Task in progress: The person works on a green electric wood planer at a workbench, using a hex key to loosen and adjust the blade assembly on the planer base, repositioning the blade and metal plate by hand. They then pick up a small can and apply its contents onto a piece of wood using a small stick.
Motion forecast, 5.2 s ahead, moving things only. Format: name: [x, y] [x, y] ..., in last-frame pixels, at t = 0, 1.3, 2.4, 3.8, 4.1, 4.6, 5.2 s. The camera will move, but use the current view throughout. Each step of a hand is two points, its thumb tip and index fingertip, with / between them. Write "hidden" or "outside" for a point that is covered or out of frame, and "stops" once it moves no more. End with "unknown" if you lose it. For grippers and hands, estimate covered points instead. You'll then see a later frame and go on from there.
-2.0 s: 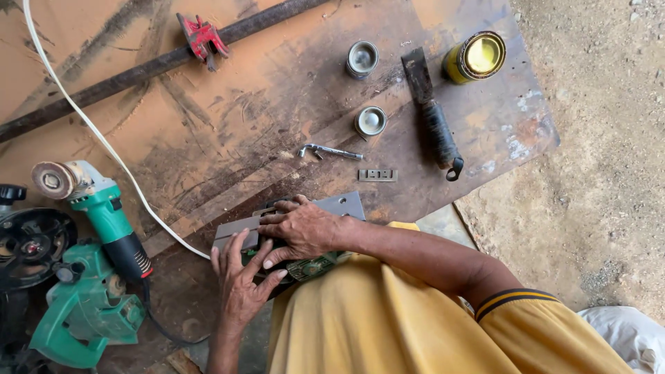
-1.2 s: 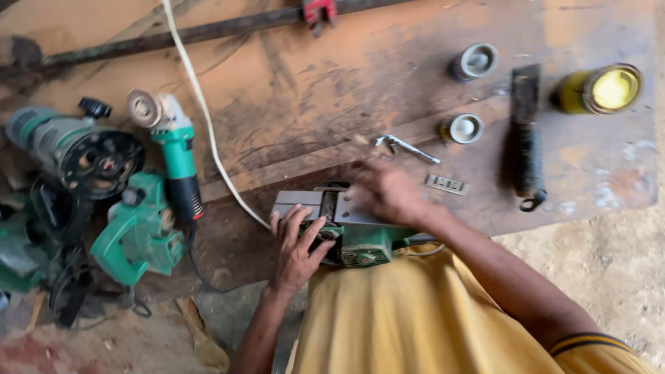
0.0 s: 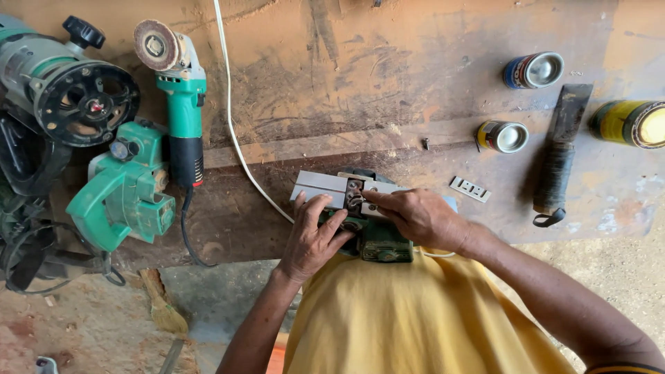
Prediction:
green electric planer: [374, 220] [372, 216] [374, 202] [373, 211] stops
L-shaped metal socket wrench: [364, 196] hidden hidden [355, 186] [354, 188] hidden hidden
left hand: [348, 235]/[345, 211] [358, 213]/[367, 189] [349, 207]/[355, 191] [355, 228]/[341, 206] [350, 217]/[345, 190] [349, 196]/[353, 179] [347, 197]/[351, 186]
right hand: [379, 210]/[365, 189] [379, 235]/[363, 194] [388, 236]/[365, 193] [374, 201]/[363, 181] [370, 206]/[361, 187] [376, 212]/[357, 185] [376, 210]/[354, 185]

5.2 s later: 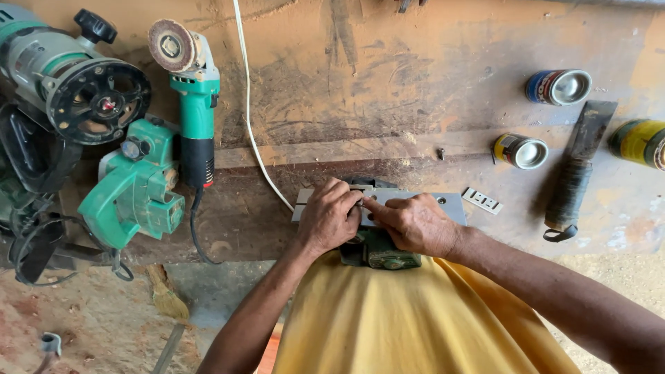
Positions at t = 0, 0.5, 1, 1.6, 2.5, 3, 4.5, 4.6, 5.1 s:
L-shaped metal socket wrench: hidden [364, 202] [341, 173] [367, 191] [363, 192] [361, 192] hidden [368, 191] [368, 191]
left hand: [355, 209]/[359, 198] [354, 208]/[357, 198] [358, 213]/[350, 207] [365, 248]/[356, 215] [361, 248]/[354, 216] [358, 248]/[351, 215] [353, 207]/[355, 194] [347, 205]/[356, 188] [351, 203]/[358, 186]
right hand: [383, 225]/[364, 199] [383, 217]/[363, 195] [360, 191]/[336, 181] [384, 207]/[374, 185] [389, 209]/[369, 187] [388, 204]/[363, 183] [371, 201]/[387, 198] [370, 204]/[385, 202] [373, 198]/[390, 196]

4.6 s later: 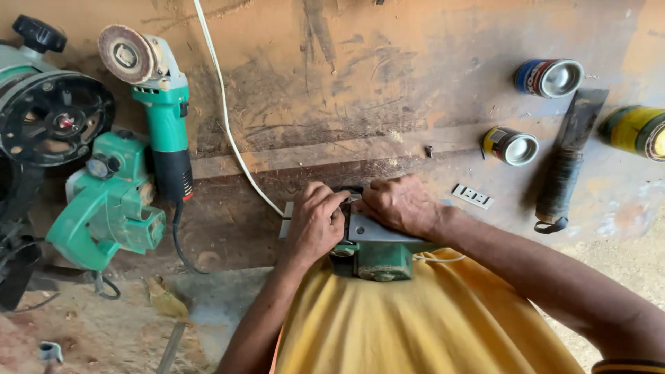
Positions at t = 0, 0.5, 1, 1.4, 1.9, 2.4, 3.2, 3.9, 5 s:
L-shaped metal socket wrench: [355, 195] [355, 195] [354, 196] [355, 194] [354, 195] [355, 194] [357, 192] [347, 195] [349, 157]
left hand: [334, 210]/[343, 192] [339, 208]/[344, 190] [342, 207]/[344, 195] [339, 205]/[344, 190] [346, 203]/[349, 192] [348, 204]/[346, 194] [345, 204]/[344, 196] [339, 198]/[339, 183] [311, 189]/[311, 178]
right hand: [358, 209]/[374, 204] [361, 202]/[378, 198] [358, 205]/[375, 202] [361, 203]/[379, 197] [360, 204]/[379, 197] [362, 203]/[380, 196] [359, 202]/[379, 189] [369, 204]/[355, 184] [353, 173]/[351, 160]

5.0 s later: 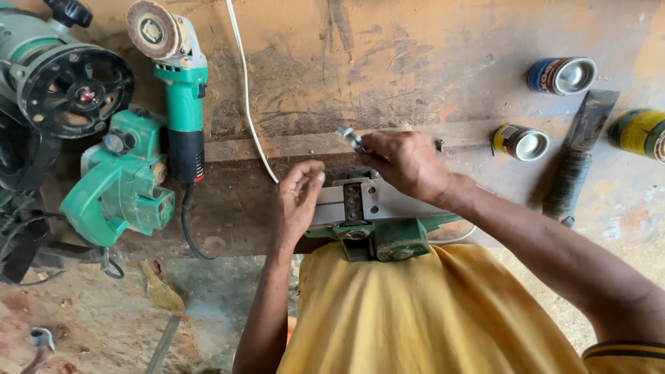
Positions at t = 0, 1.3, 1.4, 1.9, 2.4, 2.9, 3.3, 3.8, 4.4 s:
L-shaped metal socket wrench: [359, 144] [354, 165] [355, 171] [347, 178] [356, 160] [350, 164] [346, 159] [340, 153] [342, 168]
left hand: [320, 176]/[320, 165] [340, 200]/[341, 184] [349, 203]/[347, 181] [355, 206]/[333, 170] [346, 185]/[346, 161] [357, 187]/[351, 151] [353, 188]/[353, 150] [352, 185]/[345, 142] [346, 187]/[337, 146]
right hand: [362, 160]/[361, 147] [347, 181]/[355, 176] [346, 184]/[356, 179] [347, 187]/[344, 184] [345, 170]/[358, 166] [342, 179]/[341, 168] [350, 170]/[343, 153] [343, 169]/[339, 159] [344, 175]/[333, 160]

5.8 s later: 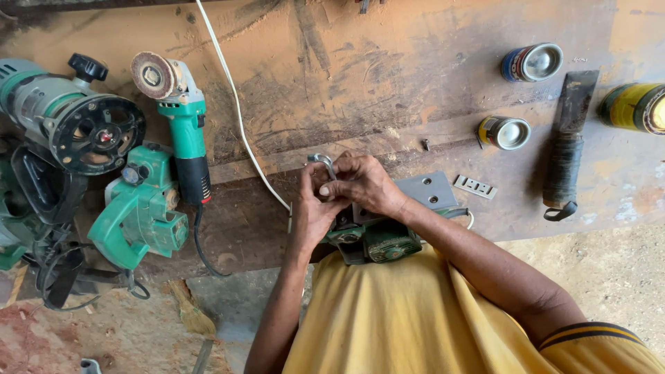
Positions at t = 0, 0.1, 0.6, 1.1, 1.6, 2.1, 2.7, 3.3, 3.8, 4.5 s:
L-shaped metal socket wrench: [331, 175] [334, 174] [337, 171] [333, 167] [338, 166] [372, 103] [406, 108] stops
left hand: [350, 196]/[327, 162] [348, 196]/[324, 159] [351, 199]/[325, 159] [349, 196]/[323, 160] [347, 192]/[339, 173] [342, 205]/[344, 189] [375, 166]/[374, 163] [305, 186]/[298, 168] [312, 207]/[309, 187] [344, 231]/[339, 188]
right hand: [328, 193]/[322, 182] [329, 189]/[325, 180] [329, 191]/[329, 186] [328, 191]/[324, 178] [329, 188]/[328, 177] [371, 123]/[359, 111] [464, 161]/[464, 144] [393, 203]/[388, 187] [341, 229]/[339, 203] [353, 220]/[349, 202]

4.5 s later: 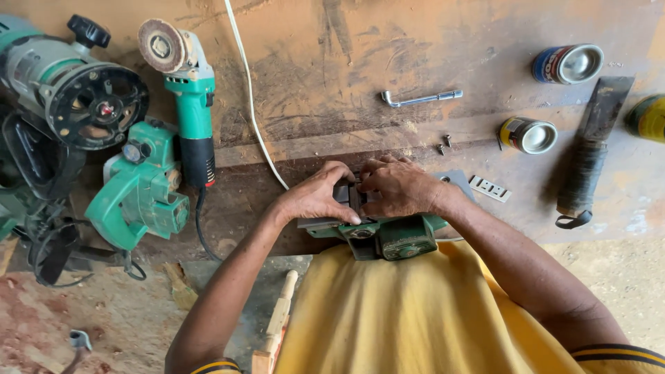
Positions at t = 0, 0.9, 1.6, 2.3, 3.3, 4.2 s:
slotted metal planer blade plate: [353, 196] [354, 198] [547, 194] [528, 185] [483, 260] outside
left hand: [354, 224]/[351, 179] [341, 222]/[345, 180] [334, 229]/[322, 199] [359, 271]/[346, 251] [415, 313]/[415, 291] [466, 332]/[484, 322]
right hand: [366, 213]/[362, 195] [390, 198]/[383, 174] [523, 206]/[543, 176] [519, 183]/[537, 165] [490, 267]/[487, 254] outside/[498, 356]

